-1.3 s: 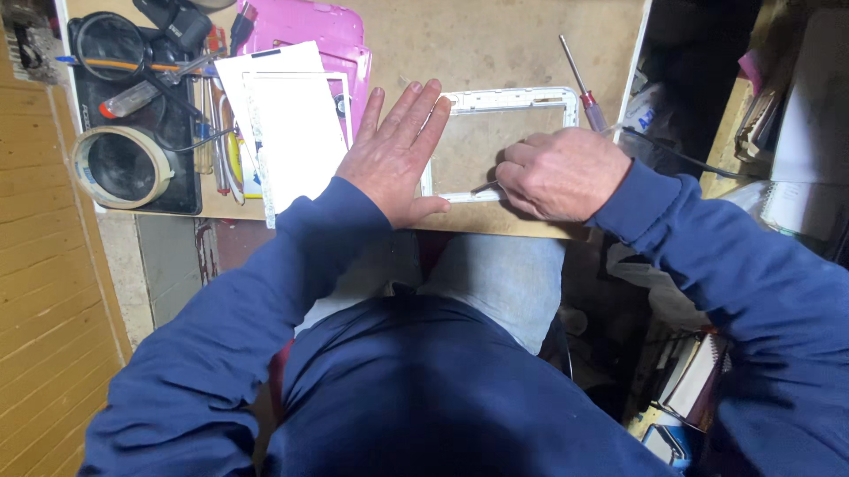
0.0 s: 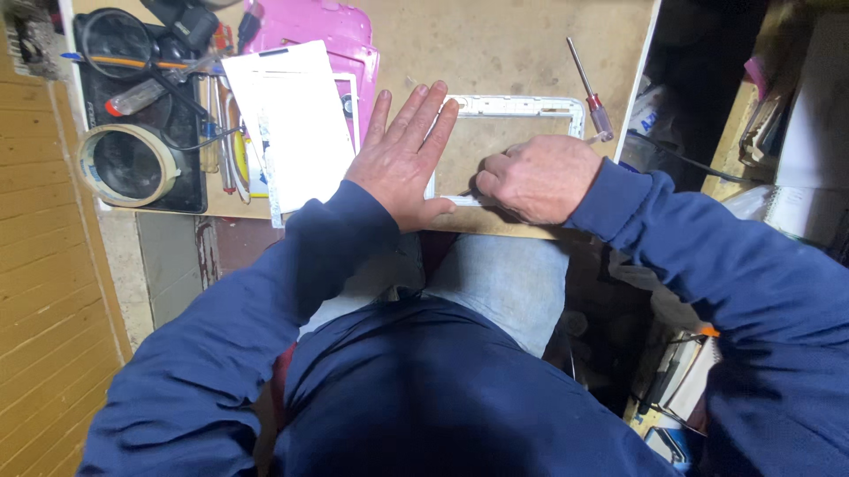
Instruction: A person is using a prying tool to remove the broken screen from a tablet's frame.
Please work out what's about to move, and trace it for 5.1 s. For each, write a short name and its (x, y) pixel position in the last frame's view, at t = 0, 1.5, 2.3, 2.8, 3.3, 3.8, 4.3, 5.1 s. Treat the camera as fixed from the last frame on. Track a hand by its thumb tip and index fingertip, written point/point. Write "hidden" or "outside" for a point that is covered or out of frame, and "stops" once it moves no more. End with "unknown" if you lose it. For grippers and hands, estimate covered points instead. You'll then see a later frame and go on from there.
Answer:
white tablet frame with cracked glass: (504, 151) (548, 158) (556, 175) (561, 200) (571, 184) (571, 194) (560, 206) (570, 229)
thin metal prying tool: (528, 184) (552, 89) (513, 175) (503, 185) (491, 195) (488, 206) (486, 219) (490, 217)
left hand: (451, 207)/(452, 101) (469, 137)/(478, 130) (463, 118)/(471, 143) (467, 191)/(478, 110) (497, 285)/(460, 116) (495, 307)/(458, 138) (484, 322)/(453, 150) (493, 341)/(462, 169)
right hand: (489, 192)/(498, 182) (520, 122)/(518, 142) (499, 154)/(480, 166) (489, 166)/(472, 161) (481, 173)/(461, 175) (477, 189)/(462, 189) (470, 195)/(457, 209) (477, 195)/(456, 212)

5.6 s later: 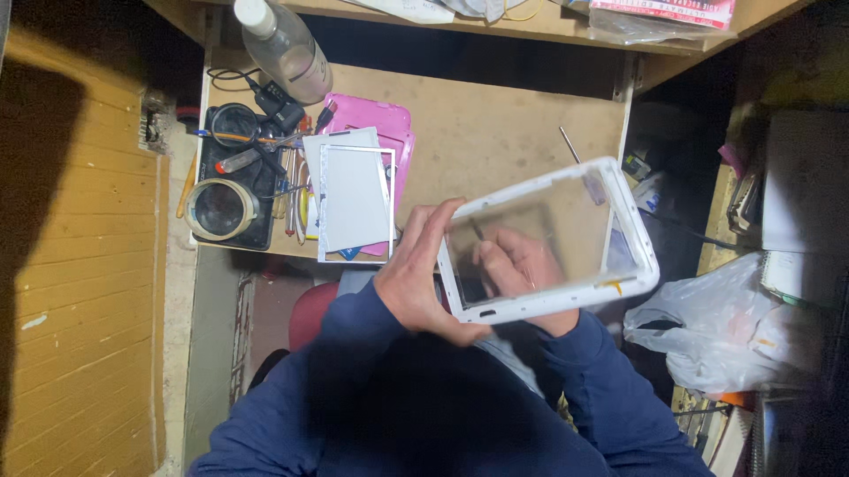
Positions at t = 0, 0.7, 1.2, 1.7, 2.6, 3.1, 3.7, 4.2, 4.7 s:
white tablet frame with cracked glass: (545, 241) (513, 235) (499, 243) (493, 244) (515, 224) (482, 198) (489, 192) stops
thin metal prying tool: (496, 260) (558, 226) (592, 219) (577, 228) (622, 250) (575, 223) (532, 332) (534, 310) (593, 262)
left hand: (487, 331)/(459, 191) (467, 317)/(450, 185) (427, 221)/(445, 212) (417, 215)/(446, 206) (425, 221)/(444, 209) (436, 240)/(440, 228) (477, 301)/(476, 268) (458, 293)/(462, 309) (507, 269)/(495, 238)
right hand: (484, 239)/(475, 264) (588, 202)/(528, 203) (580, 218)/(559, 213) (569, 221)/(548, 224) (580, 247)/(572, 231) (561, 222)/(540, 198) (504, 314)/(490, 316) (596, 359)/(531, 310) (558, 263)/(548, 259)

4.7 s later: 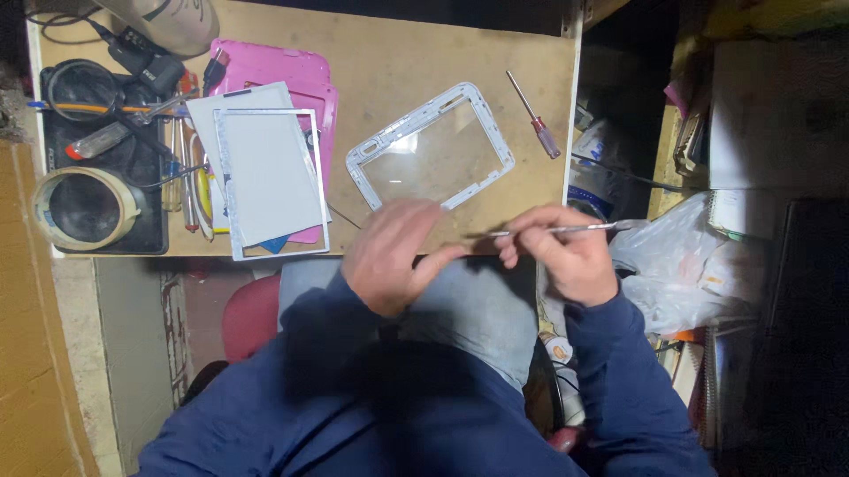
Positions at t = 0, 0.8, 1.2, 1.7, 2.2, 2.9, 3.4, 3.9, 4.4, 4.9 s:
thin metal prying tool: (553, 229) (557, 169) (544, 175) (535, 174) (534, 174) (534, 175) (529, 166) (503, 155) (498, 139) (527, 118)
left hand: (461, 248)/(443, 214) (417, 224)/(424, 115) (424, 220)/(421, 111) (425, 220)/(421, 116) stops
right hand: (517, 235)/(505, 231) (527, 170)/(519, 170) (515, 177)/(508, 178) (506, 178)/(497, 180) (504, 179)/(494, 182) (498, 180)/(489, 183) (489, 177)/(480, 180) (472, 172)/(472, 193) (469, 162)/(471, 187) (503, 135)/(492, 162)

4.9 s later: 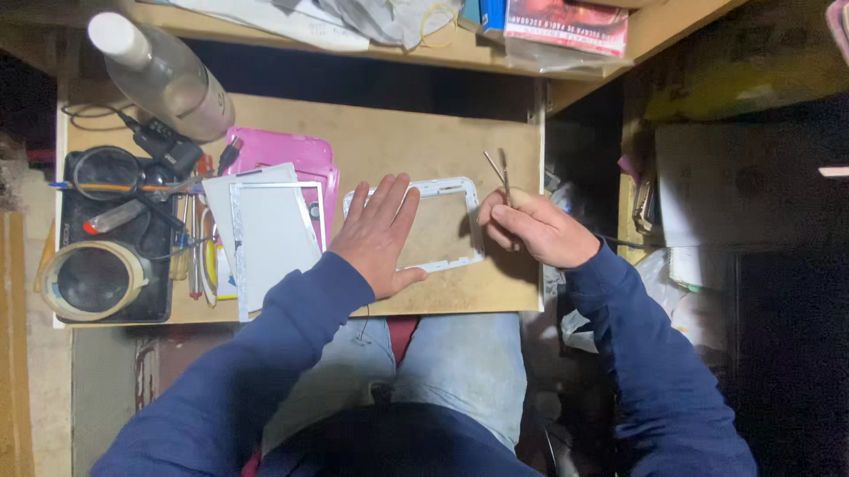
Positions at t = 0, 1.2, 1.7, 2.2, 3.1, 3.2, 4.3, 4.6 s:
thin metal prying tool: (508, 196) (515, 239) (504, 238) (510, 240) (499, 236) (497, 232) (496, 222) (499, 223)
right hand: (488, 210)/(480, 232) (501, 234)/(477, 224) (487, 235)/(472, 245) (494, 243)/(484, 248) (479, 247)/(466, 248) (477, 242)/(466, 248) (475, 230)/(467, 239) (485, 228)/(483, 229)

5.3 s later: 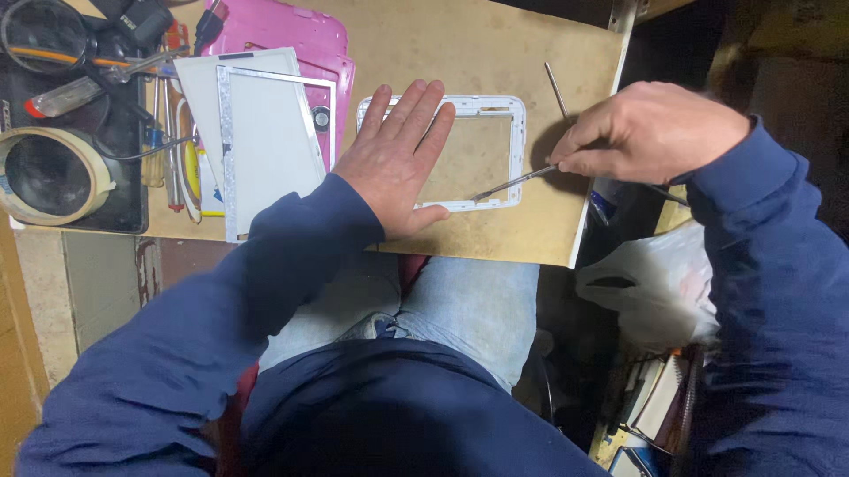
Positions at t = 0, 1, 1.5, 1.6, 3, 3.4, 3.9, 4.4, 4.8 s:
thin metal prying tool: (552, 168) (503, 150) (491, 145) (490, 145) (538, 175) (549, 184) (545, 199) (537, 171) (545, 174)
right hand: (563, 167)/(554, 164) (505, 160)/(515, 170) (493, 169)/(499, 158) (493, 172)/(498, 158) (527, 182)/(536, 181) (534, 188)/(533, 189) (534, 206)/(534, 201) (519, 182)/(532, 179) (524, 186)/(528, 184)

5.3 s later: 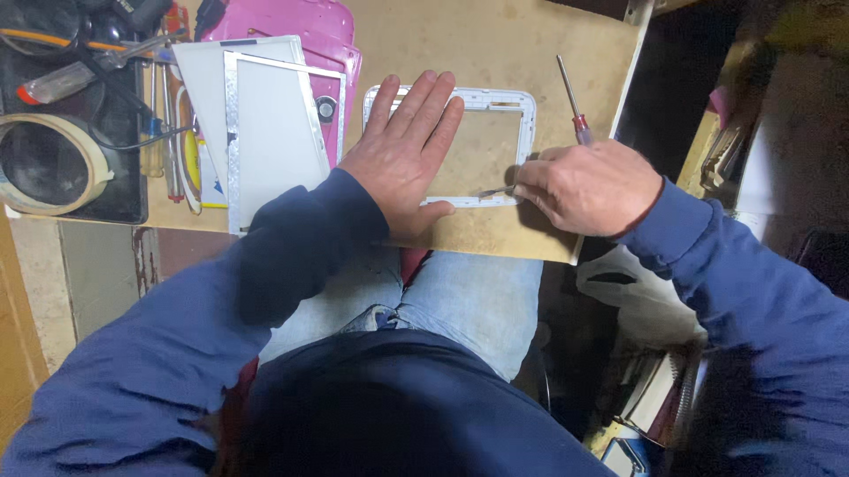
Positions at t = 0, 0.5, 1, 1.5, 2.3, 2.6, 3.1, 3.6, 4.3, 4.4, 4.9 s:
thin metal prying tool: (554, 180) (549, 181) (544, 180) (542, 173) (525, 175) (505, 168) (494, 179) (530, 178) (519, 179) (520, 179) (555, 166)
left hand: (452, 212)/(460, 103) (449, 211)/(458, 103) (453, 211)/(460, 102) (452, 214)/(458, 103) (450, 213)/(459, 103) (448, 210)/(458, 101) (411, 209)/(425, 93) (402, 215)/(419, 98) stops
right hand: (517, 191)/(525, 187) (534, 190)/(535, 185) (510, 192)/(528, 188) (519, 191)/(534, 184) (495, 195)/(508, 180) (479, 197)/(483, 179) (477, 194)/(475, 181) (499, 189)/(518, 189) (488, 200)/(486, 186) (487, 194)/(492, 186) (515, 186)/(519, 180)

